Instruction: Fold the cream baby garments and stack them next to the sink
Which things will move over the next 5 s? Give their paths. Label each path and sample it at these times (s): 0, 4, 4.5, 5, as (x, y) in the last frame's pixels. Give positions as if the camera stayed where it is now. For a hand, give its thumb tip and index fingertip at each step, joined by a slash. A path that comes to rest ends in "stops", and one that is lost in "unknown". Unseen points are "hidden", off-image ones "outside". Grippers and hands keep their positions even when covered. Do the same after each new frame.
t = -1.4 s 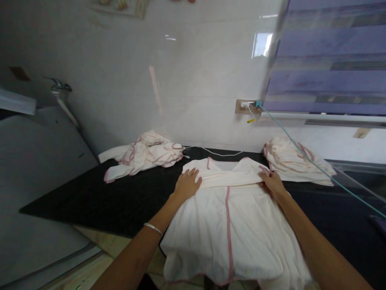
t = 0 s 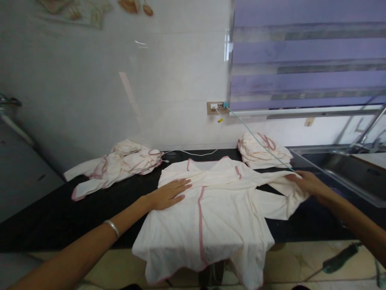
cream top with pink trim: (204, 213) (206, 206) (200, 202) (210, 206)
left hand: (184, 197)/(193, 187) (264, 186)/(263, 180) unknown
right hand: (287, 176)/(287, 178) (264, 161)/(262, 162) (219, 155)/(222, 147) (162, 175)/(168, 165)

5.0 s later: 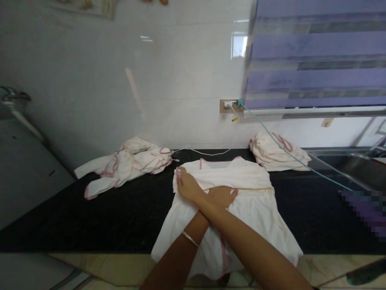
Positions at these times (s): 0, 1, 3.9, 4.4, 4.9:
cream top with pink trim: (232, 209) (221, 216) outside outside outside
right hand: (180, 176)/(184, 164) (250, 183)/(248, 172) outside unknown

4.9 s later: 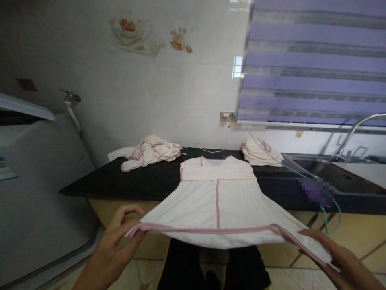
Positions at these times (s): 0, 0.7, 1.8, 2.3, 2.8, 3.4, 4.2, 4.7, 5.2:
cream top with pink trim: (218, 203) (218, 215) (219, 183) (216, 178) (216, 180) (223, 178) (240, 180) (239, 174) (243, 180)
left hand: (146, 227)/(147, 226) (141, 208)/(147, 214) (186, 158)/(182, 163) (187, 163)/(177, 170) (190, 173)/(182, 177) (208, 158)/(204, 156) (254, 173)/(257, 166) (259, 185)/(260, 177) (243, 175)/(241, 167)
right hand: (314, 260)/(302, 235) (312, 245)/(299, 221) (242, 160)/(247, 163) (222, 161)/(224, 154) (218, 168)/(216, 166) (222, 160)/(217, 159) (244, 160)/(244, 159) (250, 157)/(248, 158) (242, 160)/(245, 153)

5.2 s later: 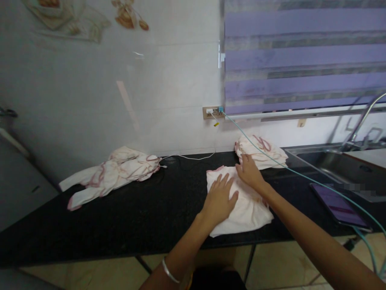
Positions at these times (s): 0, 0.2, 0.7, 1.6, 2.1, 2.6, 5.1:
cream top with pink trim: (239, 203) (237, 206) (235, 198) (237, 199) (237, 201) (228, 227) (254, 144)
left hand: (238, 198)/(236, 183) (232, 199)/(229, 186) (203, 183)/(200, 180) (210, 203)/(220, 196) (219, 194)/(223, 194) (221, 195)/(226, 191) (236, 136)/(234, 133)
right hand: (237, 169)/(239, 159) (229, 190)/(226, 181) (229, 221)/(232, 191) (219, 249)/(215, 218) (222, 221)/(232, 194) (239, 162)/(234, 155) unknown

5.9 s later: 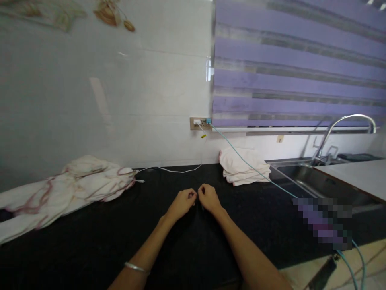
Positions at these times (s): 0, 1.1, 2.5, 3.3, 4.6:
cream long baby garment: (112, 182) (112, 182) (112, 182) (113, 184) (135, 200)
left hand: (198, 194)/(198, 199) (187, 204)/(188, 205) (161, 187)/(162, 187) (123, 185)/(121, 180) (182, 221)/(193, 212)
right hand: (202, 188)/(200, 192) (193, 205)/(195, 207) (194, 201)/(196, 204) (194, 200)/(195, 204) (186, 210)/(181, 194)

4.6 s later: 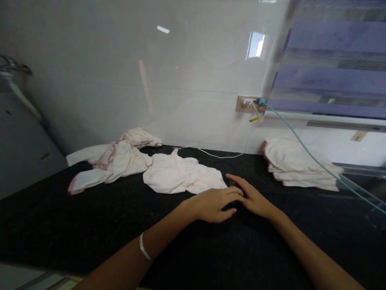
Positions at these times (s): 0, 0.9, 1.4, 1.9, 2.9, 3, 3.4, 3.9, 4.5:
cream long baby garment: (182, 175) (197, 178) (206, 176) (200, 174) (218, 180) (219, 180) (217, 186) (217, 187) (243, 245)
left hand: (236, 212)/(248, 205) (192, 171)/(190, 163) (180, 166)/(172, 162) (173, 155)/(169, 155) (206, 177)/(209, 177) (208, 176)/(221, 163) (211, 188)/(206, 194) (217, 210)/(211, 197) (179, 278)/(182, 229)
right hand: (233, 198)/(227, 179) (238, 183)/(242, 193) (255, 174)/(256, 173) (242, 189)/(240, 181) (266, 177)/(267, 174) (266, 177)/(268, 174) (258, 178)/(262, 178) (266, 182)/(272, 172) (323, 237)/(313, 211)

